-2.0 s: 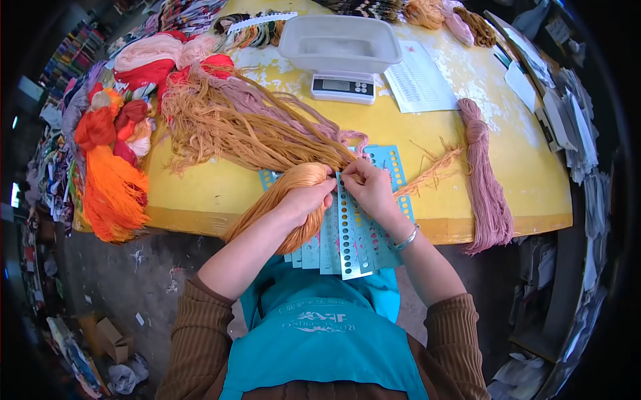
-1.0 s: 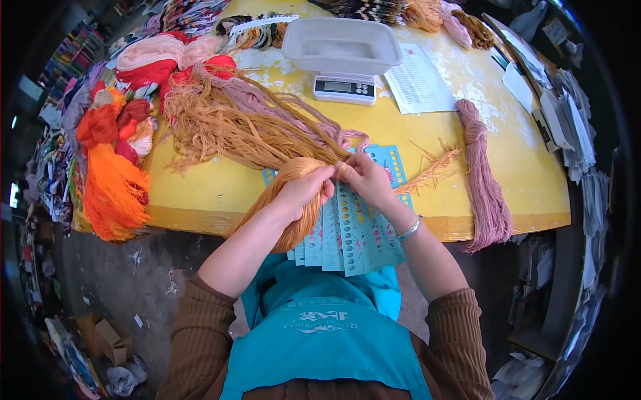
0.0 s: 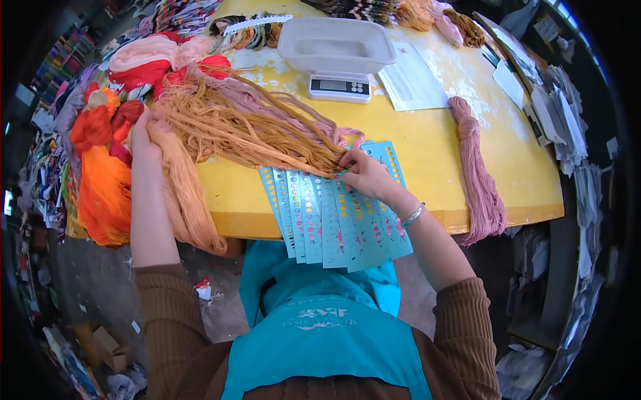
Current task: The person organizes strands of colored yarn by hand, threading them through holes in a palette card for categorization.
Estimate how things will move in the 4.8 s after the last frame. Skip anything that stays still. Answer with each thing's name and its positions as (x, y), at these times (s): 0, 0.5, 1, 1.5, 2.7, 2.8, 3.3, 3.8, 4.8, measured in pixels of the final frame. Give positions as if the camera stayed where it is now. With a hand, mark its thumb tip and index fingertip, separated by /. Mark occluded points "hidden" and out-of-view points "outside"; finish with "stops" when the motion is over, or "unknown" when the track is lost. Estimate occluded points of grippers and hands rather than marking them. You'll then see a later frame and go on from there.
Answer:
light orange yarn skein: (182, 185) (246, 213) (282, 191) (287, 191) (289, 197) (289, 195) (249, 186) (254, 208) (253, 227)
light orange yarn strand bundle: (250, 148) (252, 151) (258, 143) (265, 140) (262, 146) (261, 146) (290, 160) (239, 146) hidden
left hand: (154, 108)/(156, 111) (257, 158)/(282, 142) (329, 178)/(322, 178) (331, 176)/(325, 175) (335, 179)/(331, 172) (336, 175)/(332, 173) (288, 156)/(272, 157) (239, 162)/(286, 152) (262, 204)/(291, 186)
right hand: (348, 180)/(347, 168) (341, 179)/(342, 173) (342, 178)/(343, 175) (343, 179)/(344, 175) (351, 177)/(351, 173) (351, 176)/(350, 171) (335, 185)/(341, 170) (323, 183)/(325, 178) (292, 209)/(291, 208)

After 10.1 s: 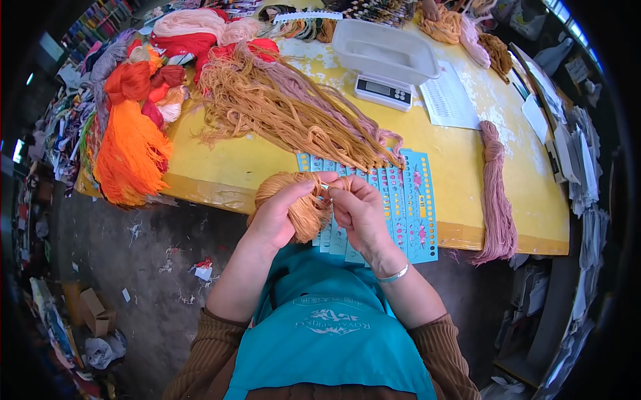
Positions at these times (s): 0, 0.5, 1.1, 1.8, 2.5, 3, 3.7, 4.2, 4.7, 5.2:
light orange yarn skein: (295, 203) (294, 204) (247, 208) (149, 213) (340, 180) (327, 180) (327, 185) (324, 183) (316, 182) (326, 184)
light orange yarn strand bundle: hidden hidden (292, 200) (524, 175) (467, 171) (457, 174) (454, 174) stops
left hand: (306, 180)/(331, 177) (309, 184)/(332, 177) (223, 185)/(240, 189) (102, 180)/(109, 163) (396, 176)/(389, 178) (382, 165)/(378, 167) (383, 174)/(384, 170) (378, 173)/(375, 187) (365, 167)/(364, 177) (380, 171)/(377, 183)
right hand: (335, 188)/(337, 190) (332, 192)/(334, 192) (329, 196)/(328, 196) (580, 138)/(577, 130) (403, 187)/(398, 161) (396, 170)/(395, 169) (394, 171)/(396, 169) (386, 175)/(387, 175) (381, 174)/(383, 174) (379, 168)/(385, 170)

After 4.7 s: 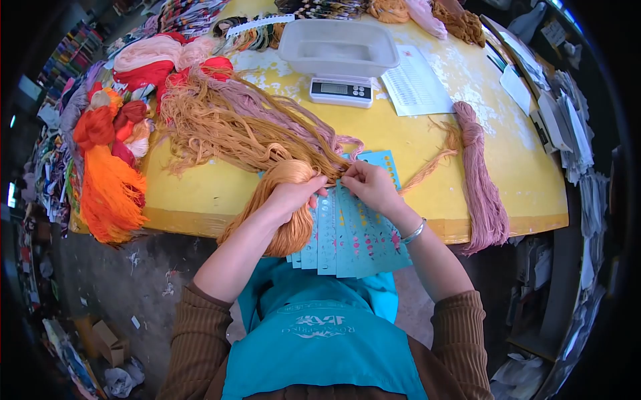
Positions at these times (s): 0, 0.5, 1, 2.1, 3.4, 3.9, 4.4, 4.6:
light orange yarn skein: (277, 200) (286, 201) (287, 203) (275, 203) (180, 181) (241, 222) (244, 226) (244, 225)
light orange yarn strand bundle: (421, 175) (421, 174) (406, 181) (315, 186) (254, 151) (233, 161) hidden hidden
turquoise perforated palette card: (366, 222) (364, 222) (367, 224) (366, 223) (366, 219) (345, 228) hidden hidden
left hand: (325, 177)/(327, 187) (341, 179)/(340, 192) (317, 168)/(300, 183) (317, 190)/(312, 187) (145, 112)/(166, 100) (249, 195)/(291, 173) (280, 213)/(285, 186) (282, 214)/(285, 187)
right hand: (345, 181)/(348, 180) (339, 176)/(348, 176) (338, 173)/(348, 177) (351, 182)/(353, 180) (348, 175)/(355, 168) (273, 209)/(272, 205) (299, 208)/(297, 211) (297, 211)/(296, 213)

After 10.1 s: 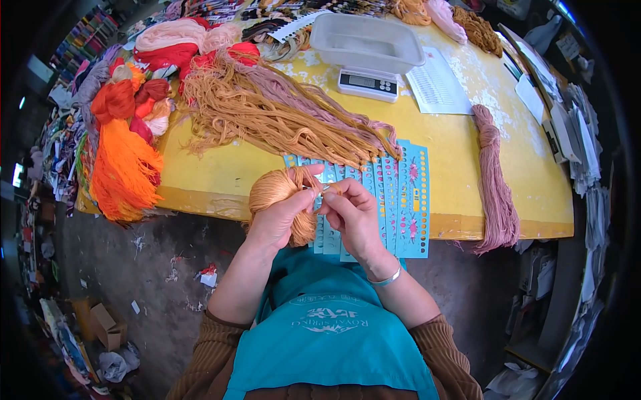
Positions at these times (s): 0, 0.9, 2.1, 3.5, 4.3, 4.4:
light orange yarn skein: (282, 202) (286, 202) (281, 203) (284, 205) (274, 202) (270, 202)
left hand: (314, 191)/(318, 169) (308, 187)/(322, 171) (288, 179)/(303, 175) (294, 177)/(323, 170) (296, 185)/(305, 168) (292, 188)/(304, 173)
right hand: (330, 194)/(329, 198) (323, 193)/(326, 196) (340, 183)/(342, 187) (307, 189)/(306, 186) (325, 185)/(321, 186) (325, 190)/(322, 191)

